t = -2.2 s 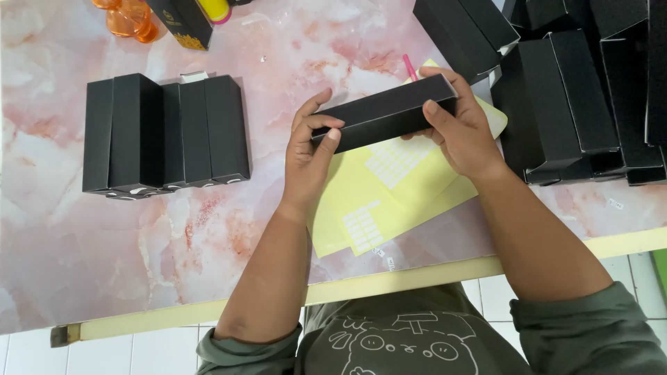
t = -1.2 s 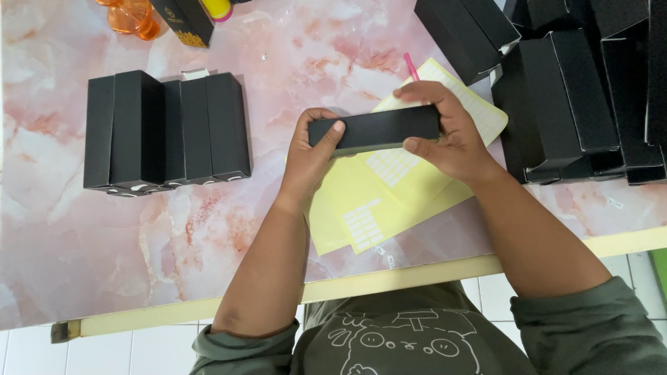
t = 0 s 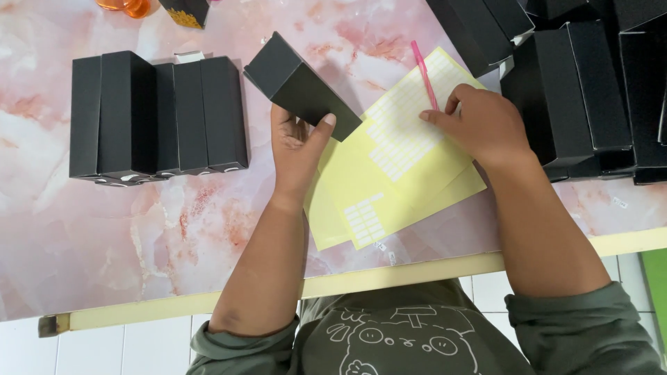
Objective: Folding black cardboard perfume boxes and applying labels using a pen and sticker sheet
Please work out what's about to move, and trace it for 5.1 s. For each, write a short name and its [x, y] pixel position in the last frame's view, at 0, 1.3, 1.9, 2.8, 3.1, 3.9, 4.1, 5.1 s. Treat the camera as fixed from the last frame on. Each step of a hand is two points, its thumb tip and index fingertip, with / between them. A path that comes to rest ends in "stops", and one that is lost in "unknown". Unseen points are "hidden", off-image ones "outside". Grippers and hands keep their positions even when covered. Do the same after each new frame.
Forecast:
long black cardboard box: [302, 89] [338, 95] stops
pink pen: [424, 75] [422, 79] [413, 94] stops
left hand: [337, 115]/[301, 79] [349, 129]/[330, 92] stops
right hand: [429, 115]/[450, 116] [367, 102]/[386, 115] [369, 115]/[388, 131] [368, 115]/[385, 131] [372, 115]/[388, 131] [374, 113]/[392, 128] stops

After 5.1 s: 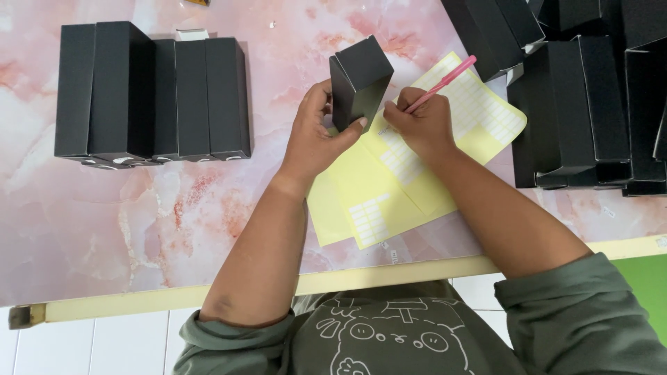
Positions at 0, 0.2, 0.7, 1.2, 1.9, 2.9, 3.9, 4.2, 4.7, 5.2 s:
pink pen: [437, 87] [434, 86] [440, 69] [464, 77] stops
small white sticker label: [383, 132] [383, 132] [383, 132] [383, 132] hidden hidden [413, 141] [388, 139] [395, 150] [399, 145]
left hand: [364, 123]/[349, 83] [364, 123]/[347, 84] [362, 122]/[347, 83] [361, 123]/[349, 83] [361, 123]/[347, 85] [361, 121]/[345, 83] [404, 165]/[379, 129] [391, 159]/[357, 121] [388, 157]/[379, 132] [391, 158]/[365, 132]
right hand: [385, 108]/[401, 123] [388, 109]/[402, 124] [441, 114]/[462, 118] [418, 121]/[416, 100] [386, 140]/[388, 133] [385, 156]/[378, 142] [419, 152]/[424, 180] [395, 163]/[402, 177] [401, 147]/[402, 142] [405, 145]/[406, 147]

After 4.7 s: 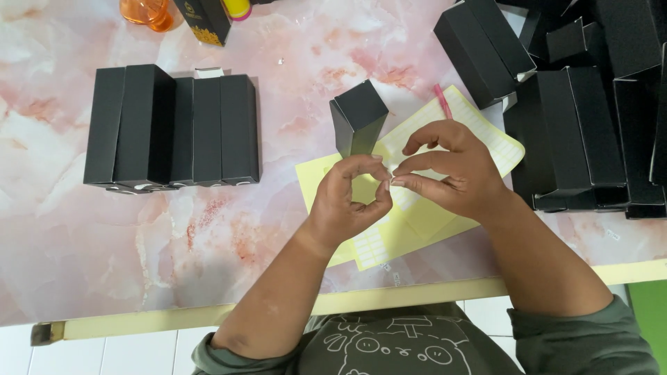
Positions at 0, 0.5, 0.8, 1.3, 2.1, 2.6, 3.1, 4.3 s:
long black cardboard box: [357, 119] [357, 119] [357, 119] [357, 119] [357, 119] [357, 119] [357, 119] [327, 97]
small white sticker label: [392, 177] [394, 174] [390, 181] [399, 186] [399, 187] [406, 186] hidden hidden
left hand: [387, 183]/[377, 160] [389, 184]/[363, 161] [384, 179]/[359, 161] [389, 180]/[364, 165] [391, 183]/[372, 168] [381, 175]/[362, 163] [384, 175]/[363, 166] [362, 133]/[313, 101]
right hand: [398, 174]/[399, 169] [400, 173]/[401, 175] [395, 179]/[396, 182] [402, 176]/[407, 187] [400, 180]/[407, 186] [407, 176]/[408, 186] [400, 193]/[401, 197] [428, 114]/[436, 109]

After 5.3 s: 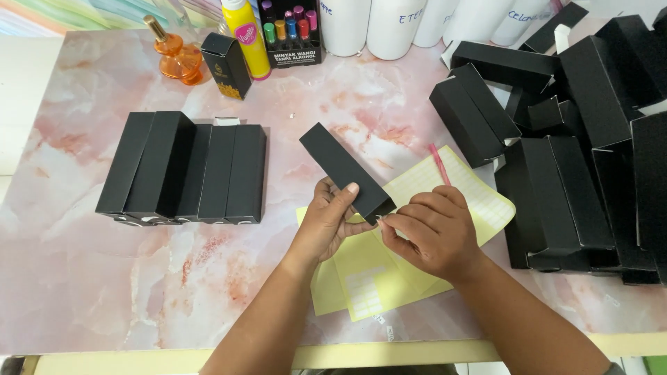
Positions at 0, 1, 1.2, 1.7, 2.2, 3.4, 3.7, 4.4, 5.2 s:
long black cardboard box: [346, 173] [345, 172] [341, 171] [342, 174] [342, 174] [351, 178] [415, 213] [366, 177] [184, 165]
small white sticker label: [379, 219] [383, 217] [387, 214] [396, 214] [398, 221] [394, 220] [376, 222] [334, 225] [175, 215]
left hand: [354, 186]/[348, 179] [358, 192]/[349, 180] [360, 194]/[342, 176] [368, 203]/[345, 179] [354, 191]/[344, 179] [364, 198]/[355, 182] [400, 248]/[398, 207] [354, 244]/[308, 211] [233, 221]/[184, 219]
right hand: [385, 215]/[386, 223] [392, 210]/[395, 219] [391, 213]/[393, 216] [394, 210]/[404, 216] [395, 219]/[404, 219] [403, 207]/[417, 207] [451, 171]/[458, 128] [403, 133]/[400, 117] [200, 123]/[195, 102]

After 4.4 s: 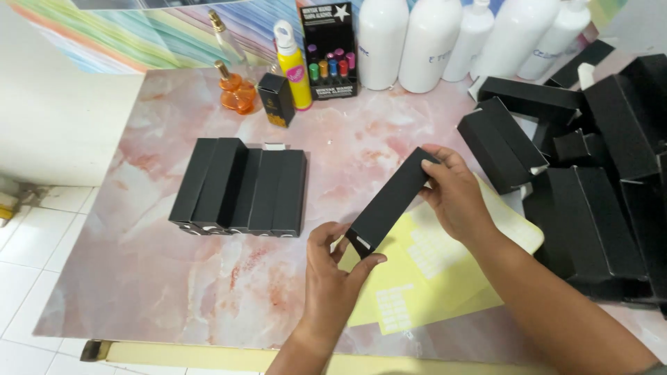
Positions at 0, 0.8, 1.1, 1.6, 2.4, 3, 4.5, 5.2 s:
long black cardboard box: [393, 201] [237, 186] stops
small white sticker label: [363, 243] [225, 227] [225, 227] hidden hidden hidden hidden hidden
long black cardboard box: [571, 227] [571, 227] [571, 227] [571, 227] [571, 227] [565, 233] [427, 218] [412, 234]
left hand: [381, 260]/[341, 229] [274, 235]/[233, 232] [277, 234]/[234, 230] [357, 242]/[358, 225] [478, 215]/[479, 190] [563, 195]/[552, 167] [405, 235]/[393, 190] [391, 214]/[386, 184]
right hand: [427, 163]/[425, 149] [250, 150]/[247, 132] [247, 151]/[242, 133] [328, 167]/[321, 157] [492, 263]/[504, 230] [567, 291]/[593, 277] [471, 211]/[462, 192] [420, 252]/[419, 216]

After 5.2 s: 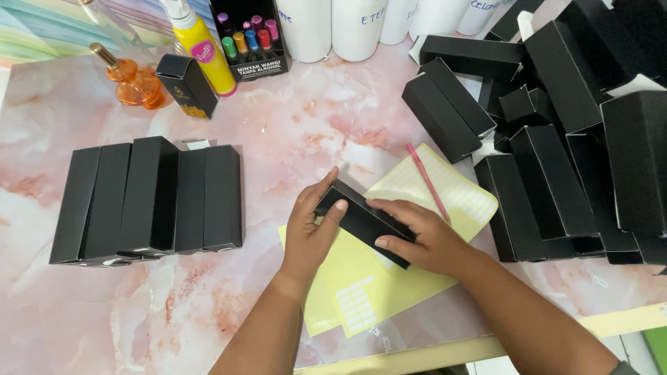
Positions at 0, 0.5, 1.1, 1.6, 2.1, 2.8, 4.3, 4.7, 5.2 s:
long black cardboard box: [367, 221] [387, 201] [416, 192] [418, 200] [385, 195] [379, 218] [372, 202] [362, 197] [374, 208]
left hand: [340, 203]/[330, 169] [387, 243]/[358, 179] [394, 263]/[393, 209] [391, 260]/[394, 215] [351, 212]/[353, 190] [361, 226]/[354, 215] [349, 217]/[336, 209] [348, 214]/[326, 206] [351, 221]/[337, 198]
right hand: [378, 239]/[372, 199] [393, 222]/[415, 163] [438, 157]/[438, 121] [426, 170]/[448, 137] [415, 179]/[455, 150] [394, 218]/[392, 210] [420, 181]/[405, 154] [405, 197]/[425, 141] [400, 228]/[399, 183]

